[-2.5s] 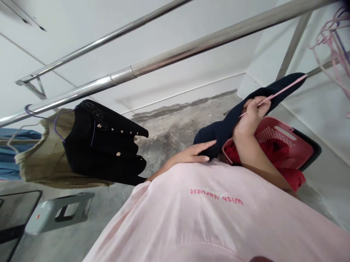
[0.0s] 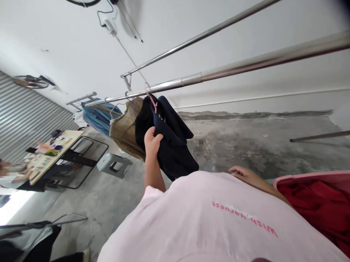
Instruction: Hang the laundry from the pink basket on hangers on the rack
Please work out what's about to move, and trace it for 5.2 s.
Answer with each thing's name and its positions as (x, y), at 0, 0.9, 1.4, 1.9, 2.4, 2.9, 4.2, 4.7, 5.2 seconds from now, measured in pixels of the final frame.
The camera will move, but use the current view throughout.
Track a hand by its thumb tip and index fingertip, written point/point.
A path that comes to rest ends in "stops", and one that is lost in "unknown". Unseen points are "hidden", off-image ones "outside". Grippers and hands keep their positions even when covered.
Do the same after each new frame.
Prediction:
navy blazer: (173, 140) (173, 131) stops
white hanger: hidden hidden hidden hidden hidden hidden (230, 158) (221, 154) (219, 155)
red jacket: (320, 207) (320, 207) (320, 207) (320, 207) (320, 207) (320, 207) (320, 207) outside outside
left hand: (161, 136)/(159, 135) (214, 149)/(217, 149) (235, 154)/(239, 156) (227, 154)/(231, 156) (222, 156)/(226, 158) (225, 158)/(229, 161) (247, 168)/(250, 168) (237, 158)/(237, 160) (235, 158)/(235, 160)
right hand: (230, 173)/(228, 173) (237, 173)/(236, 173) (333, 183)/(335, 176) unknown

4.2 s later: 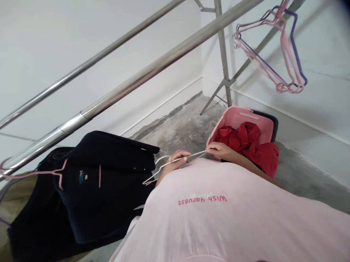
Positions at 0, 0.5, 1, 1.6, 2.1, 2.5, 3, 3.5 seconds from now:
white hanger: (174, 162) (167, 164) (166, 166) (177, 157) (187, 129) (187, 130) (197, 128) (202, 126)
red jacket: (246, 143) (243, 141) (240, 140) (232, 131) (230, 141) (222, 137) (231, 143) (236, 141)
left hand: (187, 159)/(190, 156) (178, 157)/(181, 157) (178, 158)/(180, 157) (192, 154)/(195, 155) (193, 149)/(195, 143) (202, 156)/(199, 140) (212, 156)/(212, 148) (211, 152)/(215, 142)

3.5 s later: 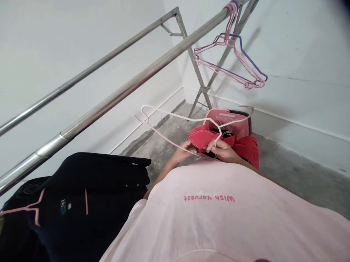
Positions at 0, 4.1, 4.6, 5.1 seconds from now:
white hanger: (186, 130) (269, 138) (250, 135) (253, 137)
red jacket: (216, 138) (259, 119) (274, 107) (286, 113)
left hand: (198, 152)/(201, 143) (219, 155)/(220, 141) (220, 160)/(221, 146) (218, 137)/(216, 140)
right hand: (211, 148)/(208, 150) (280, 119)/(286, 127) (245, 128)/(256, 127) (240, 132)/(260, 129)

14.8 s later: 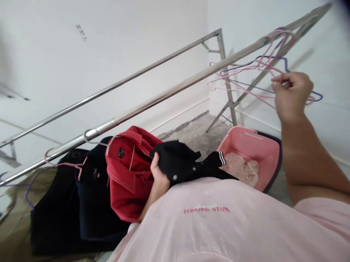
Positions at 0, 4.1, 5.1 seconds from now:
pink hanger: (262, 80) (224, 153) (215, 154)
right hand: (272, 86)/(271, 81) (229, 152)/(236, 158) (218, 160)/(228, 167)

